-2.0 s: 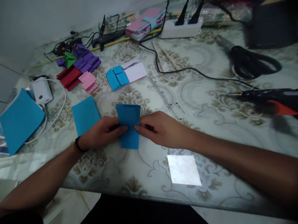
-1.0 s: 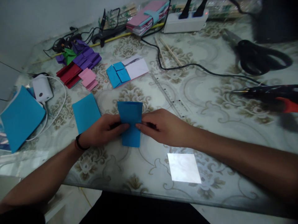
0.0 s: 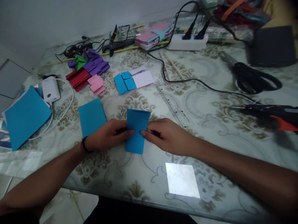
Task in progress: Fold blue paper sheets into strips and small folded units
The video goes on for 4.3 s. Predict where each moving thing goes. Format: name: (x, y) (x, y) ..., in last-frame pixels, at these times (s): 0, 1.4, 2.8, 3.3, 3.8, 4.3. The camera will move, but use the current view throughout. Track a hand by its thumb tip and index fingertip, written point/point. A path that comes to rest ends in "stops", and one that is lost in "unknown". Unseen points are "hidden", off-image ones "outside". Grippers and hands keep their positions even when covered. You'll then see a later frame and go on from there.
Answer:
left hand: (134, 132)/(124, 138) (134, 132)/(124, 138) (134, 132)/(127, 138) stops

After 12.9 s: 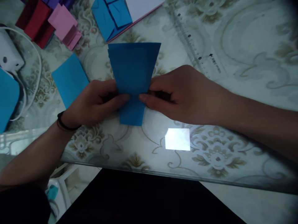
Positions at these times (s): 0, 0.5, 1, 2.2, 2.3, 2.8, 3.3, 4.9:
folded blue paper: (133, 84) (134, 80) (134, 77) (135, 77) (135, 78) (136, 82) (135, 78) (131, 89)
left hand: (129, 100)/(126, 103) (130, 98)/(122, 103) (127, 96)/(122, 103) (129, 97)/(120, 106) (128, 96)/(122, 104) (129, 95)/(128, 99) (129, 95)/(120, 103) (127, 99)/(126, 104)

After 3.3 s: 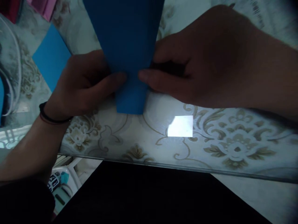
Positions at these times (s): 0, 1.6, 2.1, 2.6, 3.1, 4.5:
folded blue paper: (129, 47) (124, 65) (125, 64) (125, 62) (125, 44) (124, 58)
left hand: (123, 75)/(114, 87) (121, 80)/(121, 88) (120, 81)/(124, 86) (121, 81)/(123, 87) (122, 78)/(125, 87) (122, 78)/(126, 81)
right hand: (139, 76)/(175, 80) (137, 76)/(169, 81) (136, 75)/(167, 82) (137, 76)/(170, 81) (139, 76)/(178, 80) (138, 77)/(172, 81)

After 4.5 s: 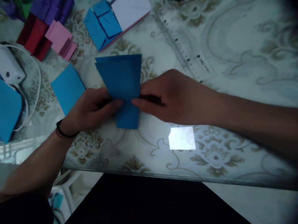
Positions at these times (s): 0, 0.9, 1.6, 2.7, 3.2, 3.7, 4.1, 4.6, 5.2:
folded blue paper: (123, 91) (123, 97) (123, 98) (123, 98) (123, 98) (123, 96) (123, 95) (123, 94) (123, 93)
left hand: (122, 103)/(126, 104) (122, 106)/(119, 113) (122, 104)/(119, 112) (121, 104)/(121, 110) (122, 104)/(124, 108) (122, 104)/(123, 108) (122, 103)/(120, 109) (122, 103)/(121, 108) (123, 102)/(119, 109)
right hand: (133, 103)/(157, 107) (131, 103)/(149, 109) (131, 102)/(149, 108) (131, 103)/(150, 108) (131, 102)/(150, 107) (131, 103)/(154, 108) (132, 103)/(154, 107) (132, 102)/(149, 108) (132, 102)/(149, 106)

